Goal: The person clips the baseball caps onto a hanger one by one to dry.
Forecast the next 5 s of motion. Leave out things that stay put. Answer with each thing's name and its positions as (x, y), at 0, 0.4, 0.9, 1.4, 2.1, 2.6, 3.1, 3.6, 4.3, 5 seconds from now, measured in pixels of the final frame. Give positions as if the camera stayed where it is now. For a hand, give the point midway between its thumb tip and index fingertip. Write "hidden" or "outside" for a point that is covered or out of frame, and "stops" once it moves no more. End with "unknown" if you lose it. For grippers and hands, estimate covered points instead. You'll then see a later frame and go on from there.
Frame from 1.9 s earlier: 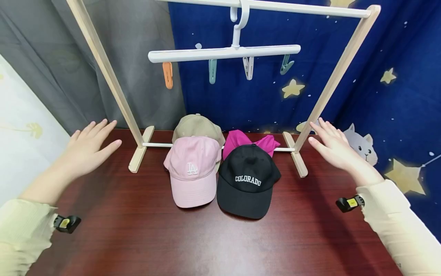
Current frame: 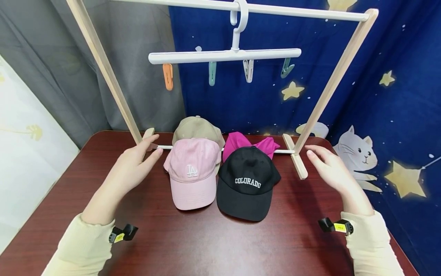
left hand: (155, 142) (171, 146) (192, 147) (208, 150) (222, 156) (223, 161) (224, 165) (225, 169) (226, 172) (228, 172)
right hand: (304, 149) (304, 154) (300, 153) (293, 155) (285, 163) (276, 176) (273, 177) (271, 176) stops

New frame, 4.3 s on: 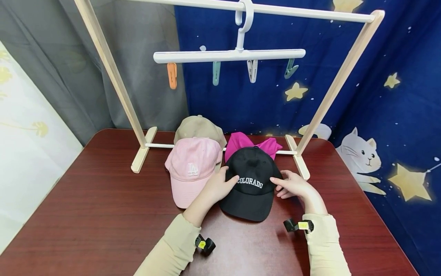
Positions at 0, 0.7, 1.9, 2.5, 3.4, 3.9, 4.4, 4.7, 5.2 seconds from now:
black Colorado baseball cap: (249, 182) (250, 182) (253, 180) (253, 179) (253, 173) (253, 170) (253, 166) (253, 163) (253, 159)
left hand: (229, 172) (230, 172) (228, 169) (227, 168) (223, 164) stops
right hand: (271, 176) (271, 174) (273, 170) (273, 168) (275, 163) (275, 164) (276, 162) stops

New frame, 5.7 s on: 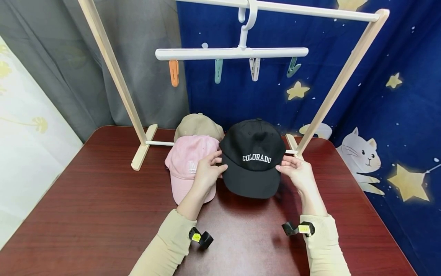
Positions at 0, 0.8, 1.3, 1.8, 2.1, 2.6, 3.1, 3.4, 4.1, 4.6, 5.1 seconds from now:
black Colorado baseball cap: (254, 157) (253, 154) (255, 148) (253, 141) (252, 137) (251, 132) (247, 128) (246, 126) (244, 126) stops
left hand: (221, 159) (222, 159) (222, 152) (223, 147) (222, 143) (221, 138) (218, 134) stops
right hand: (276, 162) (275, 159) (277, 153) (275, 145) (275, 142) (272, 138) (270, 134) (269, 134) (272, 120) (272, 97) (266, 79)

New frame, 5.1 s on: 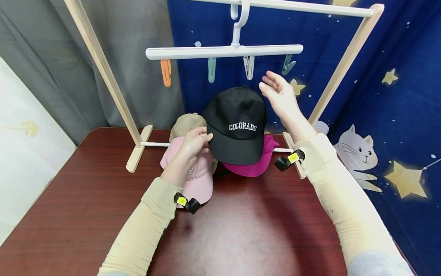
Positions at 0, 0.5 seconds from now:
right hand: (260, 78) (254, 67)

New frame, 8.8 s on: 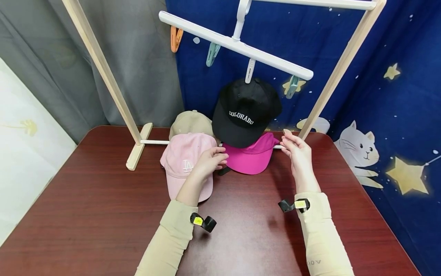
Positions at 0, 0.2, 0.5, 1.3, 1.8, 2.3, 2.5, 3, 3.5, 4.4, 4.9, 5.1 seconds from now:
magenta visor cap: (252, 156) (252, 156) (252, 156) (252, 156) (251, 158) (257, 164) (257, 165) (259, 170) (264, 171) (270, 170) (270, 166) (269, 165)
left hand: (222, 152) (222, 151) (224, 152) (223, 154) (223, 155) (226, 159) (228, 161) (231, 171) (237, 172) (243, 171) (243, 166) (243, 165)
right hand: (281, 135) (281, 140) (277, 147) (268, 156) (271, 157) (276, 159) (275, 159) (277, 166) (284, 172) (291, 174) (290, 171) (291, 170)

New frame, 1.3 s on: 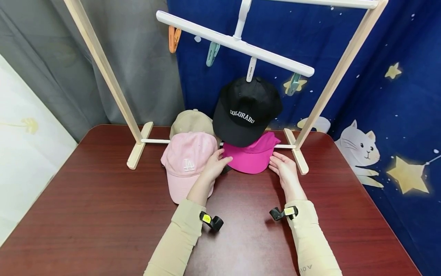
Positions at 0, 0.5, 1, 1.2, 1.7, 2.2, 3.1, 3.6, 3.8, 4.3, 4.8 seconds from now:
magenta visor cap: (252, 156) (252, 157) (257, 163) (257, 164) (259, 169) (265, 170) (271, 169) (270, 166) (270, 164) (269, 160) (271, 155)
left hand: (224, 154) (224, 154) (227, 158) (229, 160) (232, 170) (237, 172) (244, 170) (244, 165) (244, 164) (243, 160) (244, 153)
right hand: (269, 155) (271, 156) (276, 158) (276, 159) (278, 165) (285, 171) (291, 173) (291, 170) (291, 169) (289, 165) (291, 160)

